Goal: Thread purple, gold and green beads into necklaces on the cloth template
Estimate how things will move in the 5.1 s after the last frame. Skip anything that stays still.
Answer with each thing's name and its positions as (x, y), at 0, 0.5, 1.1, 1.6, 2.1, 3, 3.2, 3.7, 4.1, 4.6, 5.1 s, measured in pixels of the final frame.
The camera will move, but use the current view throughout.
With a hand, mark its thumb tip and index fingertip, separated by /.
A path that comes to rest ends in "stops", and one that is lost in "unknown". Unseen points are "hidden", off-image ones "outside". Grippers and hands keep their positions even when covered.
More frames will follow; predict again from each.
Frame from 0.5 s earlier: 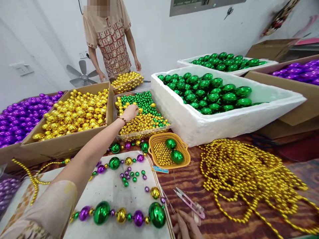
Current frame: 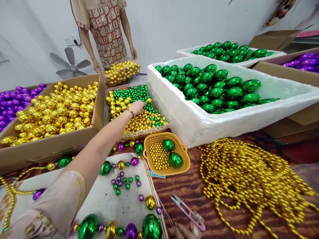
long beading needle: hidden (173, 194) (172, 193) (171, 193) (171, 193) (170, 191) (170, 194) (168, 194) (168, 198) (162, 198) (80, 231)
left hand: (142, 109)/(144, 108) (139, 108)/(136, 110) (128, 120)/(129, 120) (125, 130)/(125, 129) unknown

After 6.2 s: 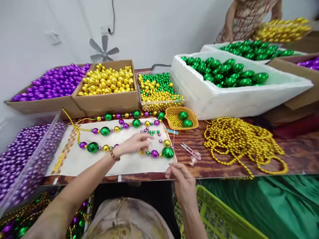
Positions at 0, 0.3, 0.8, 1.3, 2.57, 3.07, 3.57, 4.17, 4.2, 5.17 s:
long beading needle: (174, 146) (166, 151) (161, 155) (169, 157) (158, 148) hidden hidden (156, 143) (156, 143) (146, 139)
large purple bead: (121, 121) (121, 121) (121, 121) (121, 121) (121, 121) (121, 121) (121, 121) (122, 118) (122, 117) (140, 121)
left hand: (150, 139)/(153, 135) (147, 146)/(149, 144) (148, 121)/(150, 122) (151, 100)/(151, 101) (148, 98)/(150, 94) (127, 103)/(130, 102) (66, 90)/(68, 92) (123, 120)/(125, 119) (125, 120)/(126, 117) (138, 120)/(141, 119)
right hand: (171, 166)/(170, 166) (170, 162)/(169, 162) (164, 167)/(160, 167) (169, 166)/(166, 167) (160, 159)/(158, 159) unknown

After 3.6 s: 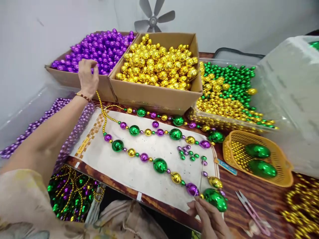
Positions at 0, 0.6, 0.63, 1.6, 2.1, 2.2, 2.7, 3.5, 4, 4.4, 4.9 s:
long beading needle: hidden (207, 186) (209, 187) (192, 173) (196, 174) (197, 173) (195, 175) (252, 175) (229, 174) (228, 172) (224, 162)
large purple bead: (156, 124) (158, 120) (159, 120) (194, 146) (205, 157) (206, 159) (200, 156) (247, 189) (230, 191) (229, 186) (226, 183)
left hand: (101, 68)/(103, 70) (159, 125)/(161, 122) (162, 126)/(164, 122) (191, 142)/(196, 143) (203, 155)/(206, 149) (205, 158)/(207, 151) (200, 155)/(201, 151) (199, 140)/(198, 136) (215, 107)/(222, 108) (245, 107)/(247, 108) (233, 139)/(234, 137)

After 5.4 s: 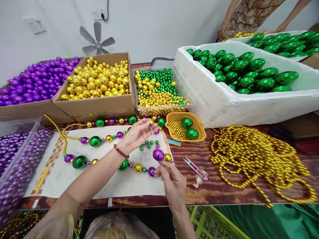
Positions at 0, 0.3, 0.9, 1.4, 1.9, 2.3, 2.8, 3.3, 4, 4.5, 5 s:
long beading needle: (154, 139) (154, 139) (155, 140) (155, 132) (164, 134) (168, 138) (238, 97) (132, 104) (152, 83) (154, 87) (183, 103)
large purple bead: (158, 155) (158, 155) (158, 155) (158, 145) (158, 148) (157, 149) (157, 156) (157, 158) (155, 156) stops
small gold bead: (152, 122) (151, 123) (151, 124) (156, 136) hidden hidden hidden hidden hidden hidden hidden
left hand: (150, 122)/(150, 120) (150, 123)/(150, 121) (150, 124)/(151, 121) (157, 134)/(158, 132) (170, 138)/(168, 141) (170, 144)/(167, 147) (162, 153)/(162, 155) (153, 153)/(156, 154) (150, 156)/(152, 158) (147, 155)/(149, 157) (146, 154)/(148, 157)
right hand: (161, 166)/(159, 164) (161, 167)/(159, 166) (161, 166)/(159, 165) (159, 155)/(157, 154) (171, 137)/(169, 138) (174, 133)/(173, 137) (207, 121)/(197, 123) (146, 114)/(149, 122) (166, 129)/(162, 133) (166, 127)/(160, 128) (171, 139)/(168, 137)

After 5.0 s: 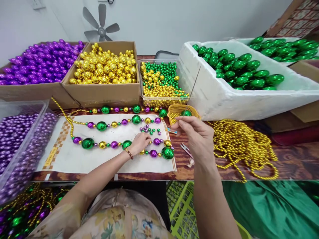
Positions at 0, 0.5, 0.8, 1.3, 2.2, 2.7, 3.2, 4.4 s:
long beading needle: (193, 90) (229, 99) (161, 131) (162, 143) (160, 128) (152, 132) (148, 130) (154, 117)
large green bead: (186, 114) (186, 114) (186, 114) (190, 115) (156, 113) (147, 116) (143, 109) (156, 123)
left hand: (149, 139)/(151, 142) (149, 139)/(149, 142) (149, 130)/(149, 131) (197, 111)/(185, 110) (155, 109)/(157, 109) (148, 114)/(149, 109) (140, 103)/(142, 104) (156, 123)/(157, 115)
right hand: (179, 120)/(177, 119) (195, 127)/(193, 125) (176, 142)/(172, 139) (167, 155)/(162, 153) (167, 142)/(163, 139) (157, 146)/(154, 143) (153, 149)/(148, 146) (156, 138)/(155, 138)

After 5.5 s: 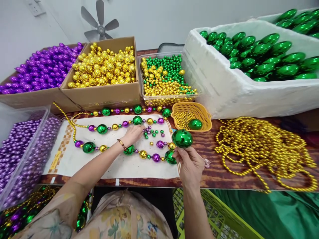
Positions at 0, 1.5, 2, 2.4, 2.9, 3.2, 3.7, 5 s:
long beading needle: (183, 131) (163, 133) (152, 134) (151, 134) (148, 123) (165, 121) (186, 116) (146, 104)
large green bead: (182, 139) (164, 139) (157, 142) (158, 143) (151, 134) (157, 137) (155, 139) (145, 145)
left hand: (143, 132)/(145, 133) (144, 125)/(146, 123) (142, 120)/(144, 116) (143, 120)/(145, 116) (150, 117)/(152, 120) (169, 127)/(167, 133) (171, 131)/(168, 138) (141, 138)/(143, 139)
right hand: (178, 147)/(177, 150) (167, 149)/(166, 151) (163, 152)/(161, 154) (162, 152)/(161, 154) (154, 142)/(153, 145) (173, 118)/(170, 121) (185, 116)/(180, 120) (149, 115)/(144, 118)

